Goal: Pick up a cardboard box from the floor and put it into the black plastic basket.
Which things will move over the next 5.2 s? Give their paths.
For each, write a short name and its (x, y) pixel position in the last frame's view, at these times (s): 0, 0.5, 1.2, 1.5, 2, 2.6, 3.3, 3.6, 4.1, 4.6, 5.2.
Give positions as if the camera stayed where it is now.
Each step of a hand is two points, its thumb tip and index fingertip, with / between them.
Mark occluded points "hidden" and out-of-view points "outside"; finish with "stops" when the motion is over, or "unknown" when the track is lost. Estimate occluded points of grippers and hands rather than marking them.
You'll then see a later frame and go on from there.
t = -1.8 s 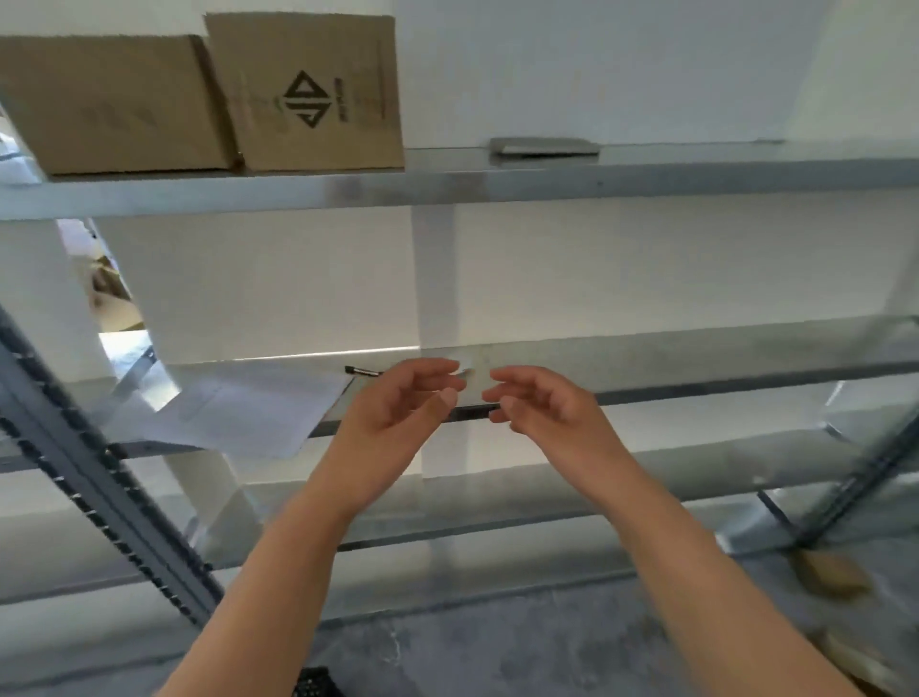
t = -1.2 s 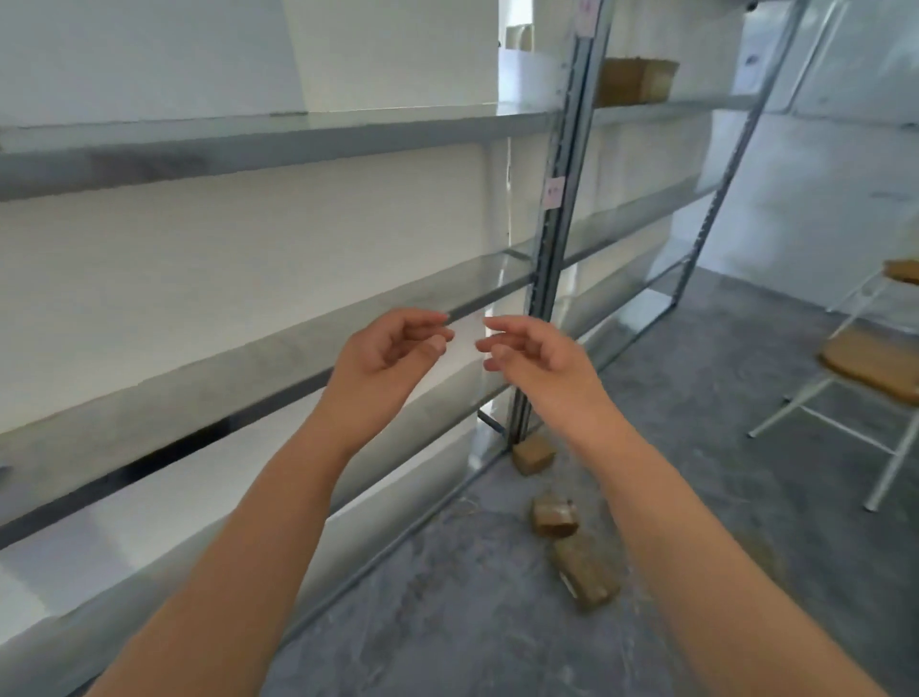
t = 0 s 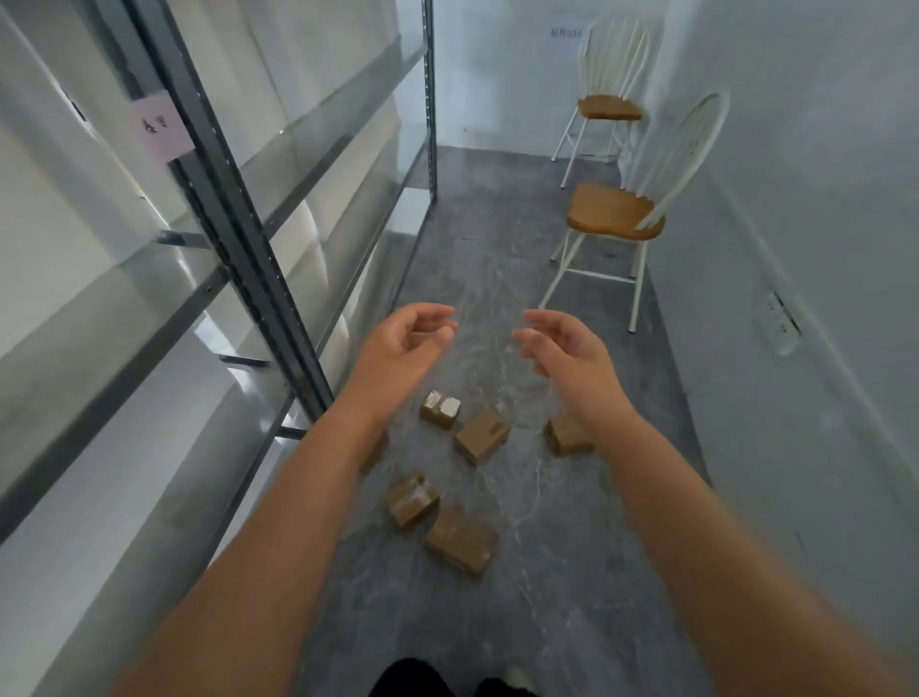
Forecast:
flat cardboard box with white and blue label: (482, 435) (482, 435) (482, 435) (482, 435) (481, 443) (497, 366) (507, 146) (486, 130) (453, 203) (117, 305) hidden
left hand: (449, 327)/(454, 308) (474, 284)/(481, 278) (465, 435)/(469, 432) (469, 442)/(463, 437) (486, 460)/(466, 435) (482, 352)/(470, 351) (454, 121)/(457, 129) (432, 111)/(418, 118) (416, 151)/(398, 152) outside unknown
right hand: (517, 327)/(521, 314) (529, 294)/(527, 282) (501, 429)/(504, 422) (497, 433)/(502, 425) (503, 441)/(506, 435) (521, 370)/(523, 374) (557, 157)/(567, 143) (538, 140)/(554, 122) (475, 100)/(454, 94) (183, 258)/(131, 209) unknown

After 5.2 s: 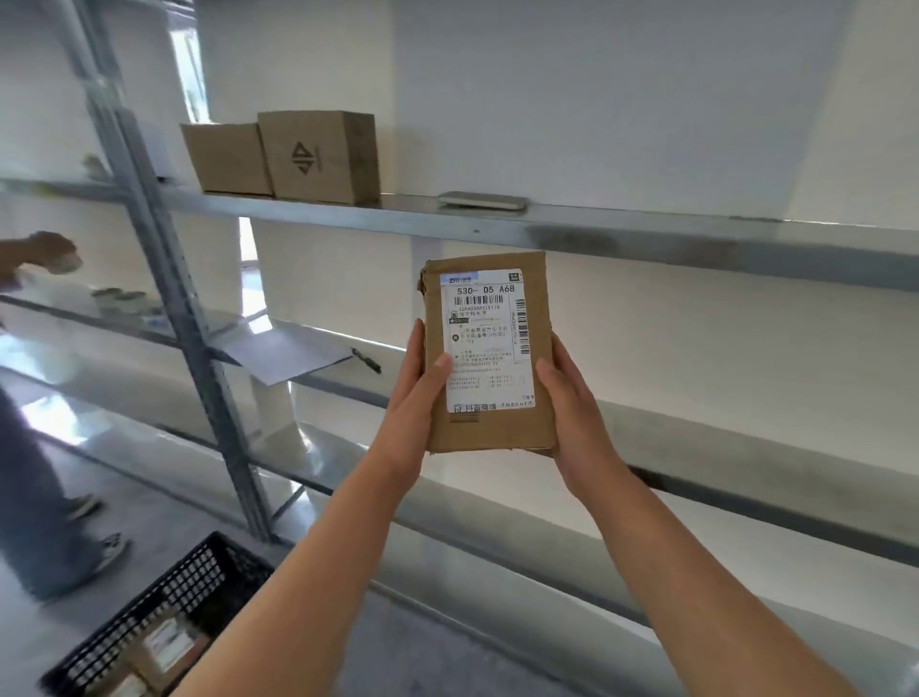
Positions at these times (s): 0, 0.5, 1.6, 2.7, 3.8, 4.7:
flat cardboard box with white and blue label: (488, 352) (258, 337) (110, 428) (218, 598) (102, 432) hidden
left hand: (452, 354)/(429, 317) (235, 357)/(220, 339) (94, 442)/(72, 432) (208, 611)/(186, 604) (103, 403)/(103, 389) (373, 388)/(381, 375)
right hand: (534, 352)/(529, 320) (296, 333)/(290, 318) (136, 423)/(137, 416) (227, 591)/(228, 585) (141, 394)/(136, 382) (388, 416)/(395, 387)

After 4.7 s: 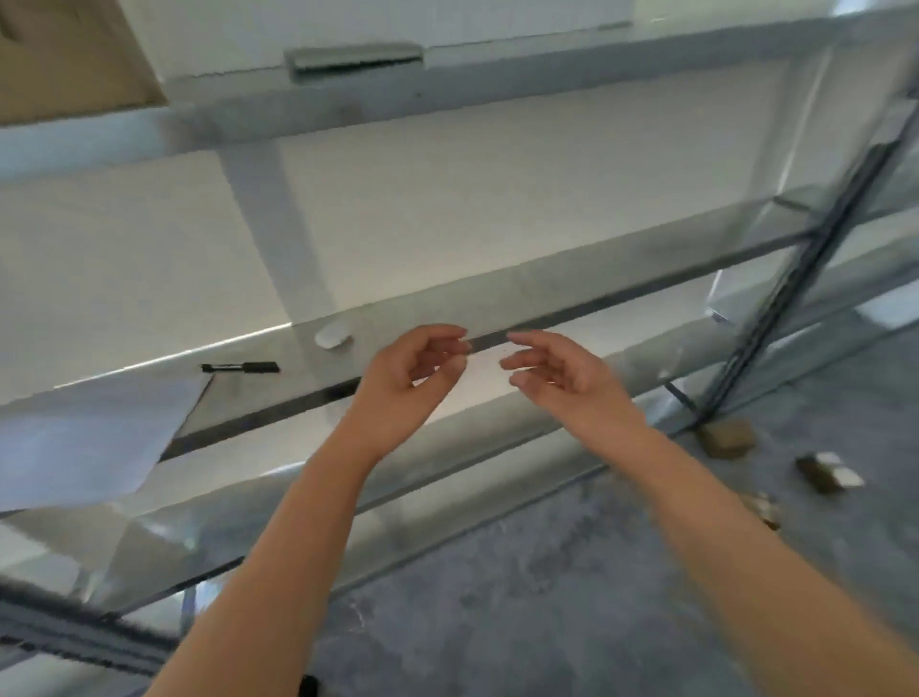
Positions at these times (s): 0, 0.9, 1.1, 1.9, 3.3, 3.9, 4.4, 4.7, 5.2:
taped cardboard box with red print and J4-J06 label: (761, 509) (761, 509) (761, 509) (761, 509) outside outside outside outside (488, 419)
left hand: (463, 361)/(473, 336) outside outside (779, 427)/(778, 434) outside outside outside (849, 150)/(793, 115) (417, 504)/(308, 476)
right hand: (510, 376)/(505, 338) outside outside (824, 442)/(820, 437) outside outside outside (876, 152)/(899, 98) (511, 376)/(449, 323)

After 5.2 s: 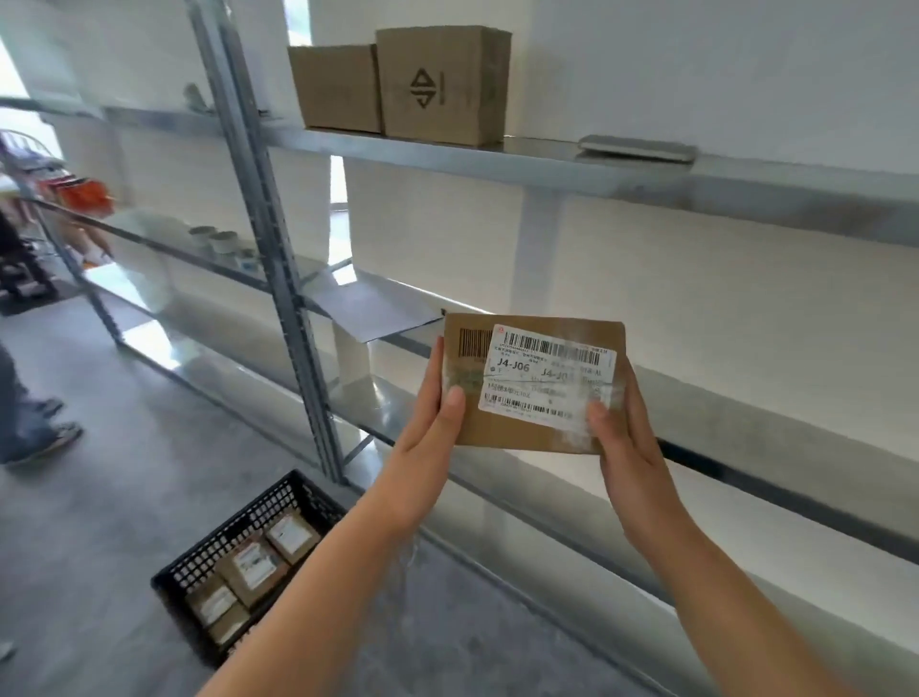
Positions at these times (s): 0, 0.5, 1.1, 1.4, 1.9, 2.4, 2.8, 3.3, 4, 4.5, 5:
taped cardboard box with red print and J4-J06 label: (533, 384) (366, 342) (282, 391) (308, 460) (348, 532) (349, 536) (348, 531) (349, 523) (367, 517) stops
left hand: (461, 383)/(446, 328) (311, 341)/(293, 315) (242, 378)/(217, 376) (279, 448)/(267, 453) (316, 515)/(312, 531) (317, 519)/(313, 533) (319, 515)/(314, 528) (320, 516)/(331, 528) (335, 513)/(347, 521) stops
right hand: (598, 405)/(607, 345) (407, 336)/(403, 305) (288, 373)/(292, 355) (303, 433)/(310, 415) (341, 507)/(347, 508) (340, 509)/(347, 510) (342, 505)/(345, 503) (340, 495)/(345, 491) (352, 493)/(361, 487) (359, 488)/(361, 488) (344, 507)/(353, 503)

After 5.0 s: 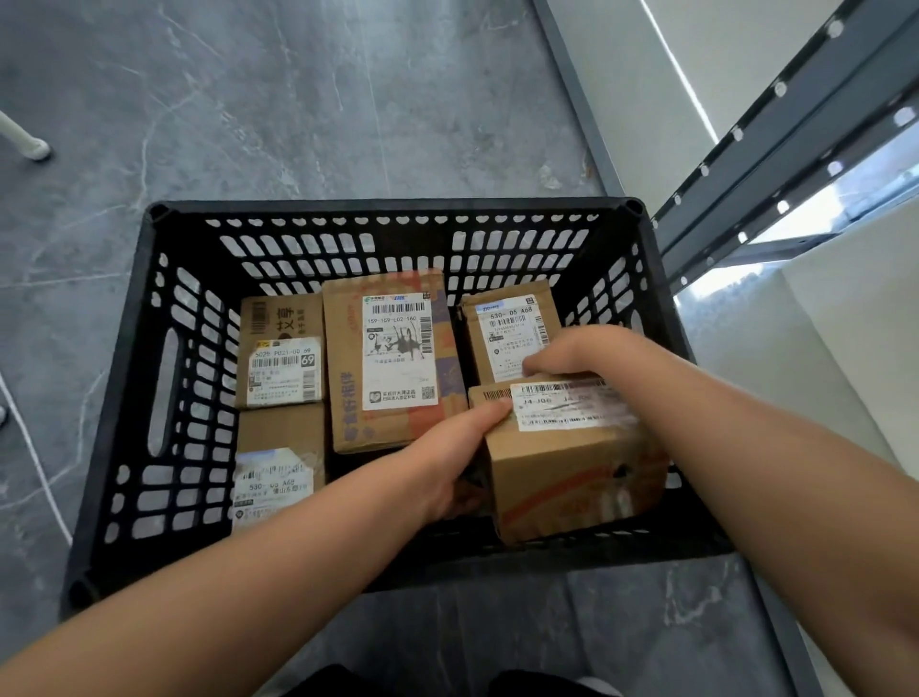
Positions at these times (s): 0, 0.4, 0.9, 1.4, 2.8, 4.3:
taped cardboard box with red print and J4-J06 label: (572, 451) (559, 455) (568, 456) (573, 447) (274, 333) hidden
left hand: (515, 400)/(516, 430) (511, 407)/(522, 426) (520, 403)/(520, 429) (510, 398)/(536, 430) (231, 371)/(239, 382) unknown
right hand: (522, 372)/(542, 370) (454, 360)/(529, 278) (480, 340)/(534, 281) (543, 367)/(564, 364) (274, 267)/(289, 254) unknown

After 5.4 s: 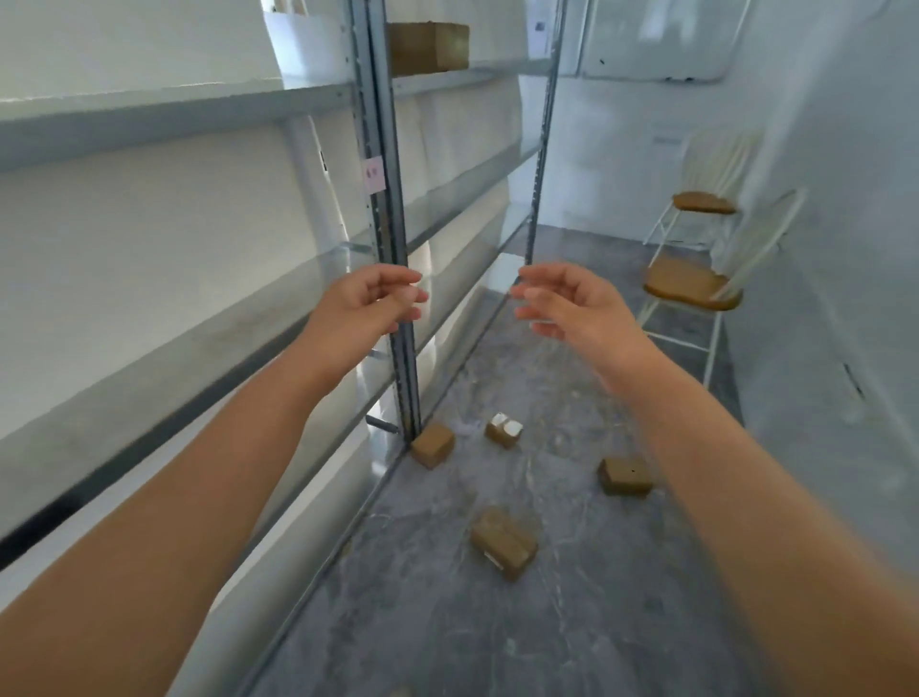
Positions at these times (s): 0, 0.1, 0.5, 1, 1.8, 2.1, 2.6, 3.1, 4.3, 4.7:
small cardboard box with torn white and yellow label: (503, 430) (503, 430) (503, 430) (503, 430) (503, 430) (503, 427) (515, 355) (514, 203) outside outside
left hand: (410, 289)/(423, 278) (429, 270)/(440, 263) (492, 242)/(501, 238) (538, 216)/(545, 212) (500, 382)/(502, 379) (496, 424)/(486, 416) (510, 349)/(503, 343) (504, 183)/(486, 172) outside unknown
right hand: (525, 292)/(520, 275) (535, 280)/(531, 265) (574, 270)/(573, 259) (591, 236)/(588, 230) (529, 388)/(530, 389) (514, 432)/(523, 435) (525, 365)/(526, 365) (527, 195)/(520, 194) outside outside

